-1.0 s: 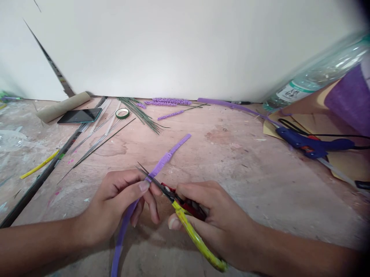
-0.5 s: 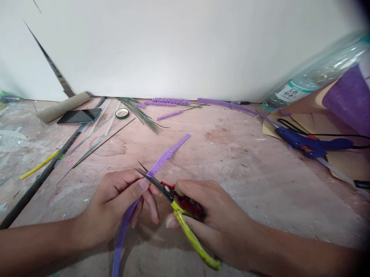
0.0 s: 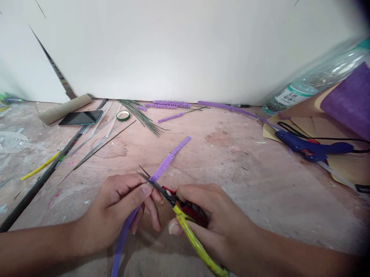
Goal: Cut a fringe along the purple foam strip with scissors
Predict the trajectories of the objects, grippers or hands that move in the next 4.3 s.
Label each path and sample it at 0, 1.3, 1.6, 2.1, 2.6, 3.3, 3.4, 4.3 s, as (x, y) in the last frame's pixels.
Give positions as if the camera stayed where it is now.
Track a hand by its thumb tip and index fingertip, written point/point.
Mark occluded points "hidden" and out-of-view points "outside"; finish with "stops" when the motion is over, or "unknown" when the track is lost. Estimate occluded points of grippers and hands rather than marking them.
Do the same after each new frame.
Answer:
yellow and red handled scissors: (176, 208) (178, 216) (178, 216) (178, 218) (177, 217) (176, 216) (176, 216) (175, 210)
left hand: (156, 184)/(160, 203) (154, 191)/(169, 215) (153, 188)/(163, 209) (157, 191)/(165, 216) (154, 188)/(161, 208) (154, 187)/(158, 209) (154, 188)/(158, 210) (156, 185)/(160, 203)
right hand: (159, 221)/(185, 225) (163, 229)/(192, 225) (164, 232)/(196, 228) (162, 233)/(194, 228) (164, 235)/(196, 229) (163, 227)/(193, 225) (163, 227)/(193, 225) (161, 221)/(193, 223)

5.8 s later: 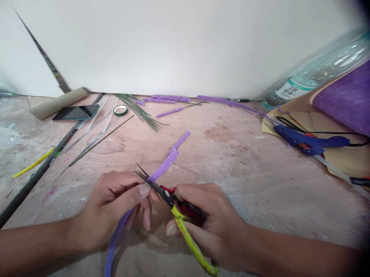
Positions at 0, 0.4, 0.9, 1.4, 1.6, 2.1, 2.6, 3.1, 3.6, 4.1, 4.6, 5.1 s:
yellow and red handled scissors: (174, 209) (174, 210) (174, 207) (175, 206) (175, 205) (176, 206) (175, 209) (175, 208) (174, 207) (175, 205) (178, 206) (177, 201)
left hand: (157, 184)/(161, 204) (153, 186)/(157, 205) (155, 179)/(156, 207) (153, 179)/(155, 204) (154, 177)/(158, 201) (152, 177)/(159, 197) (154, 181)/(162, 203) (154, 181)/(162, 199) (152, 178)/(154, 199) (155, 178)/(159, 203) (150, 180)/(157, 214) (150, 176)/(156, 194)
right hand: (159, 222)/(194, 222) (160, 222)/(192, 219) (160, 221)/(193, 218) (160, 216)/(192, 217) (159, 218)/(194, 218) (160, 219)/(192, 220) (160, 222)/(192, 221) (160, 221)/(193, 221) (158, 219)/(192, 217) (159, 217)/(189, 217) (159, 222)/(194, 217) (160, 216)/(184, 222)

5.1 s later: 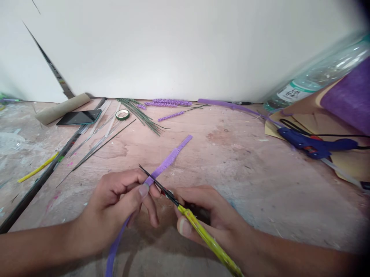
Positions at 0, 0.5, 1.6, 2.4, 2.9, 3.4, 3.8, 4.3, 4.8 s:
yellow and red handled scissors: (180, 208) (178, 207) (180, 215) (178, 214) (180, 212) (178, 213) stops
left hand: (152, 182)/(159, 200) (150, 182)/(157, 197) (151, 181)/(154, 202) (153, 183)/(159, 204) (156, 189)/(161, 207) (155, 185)/(157, 212) (152, 185)/(160, 203) (154, 189)/(160, 209) (153, 188)/(161, 207)
right hand: (164, 223)/(188, 230) (164, 223)/(190, 228) (161, 231)/(196, 227) (162, 229)/(195, 230) (163, 225)/(195, 230) (161, 223)/(195, 223) (164, 226)/(198, 228) (164, 231)/(196, 230) (162, 228)/(196, 227)

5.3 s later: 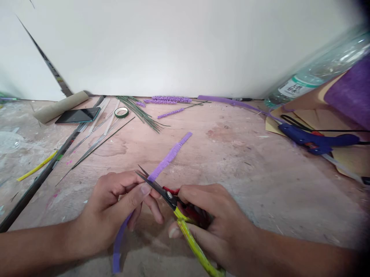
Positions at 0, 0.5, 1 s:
long purple foam strip: (149, 181) (152, 184) (157, 183)
right hand: (160, 224)/(196, 224) (162, 227)/(196, 226) (167, 217)/(196, 218)

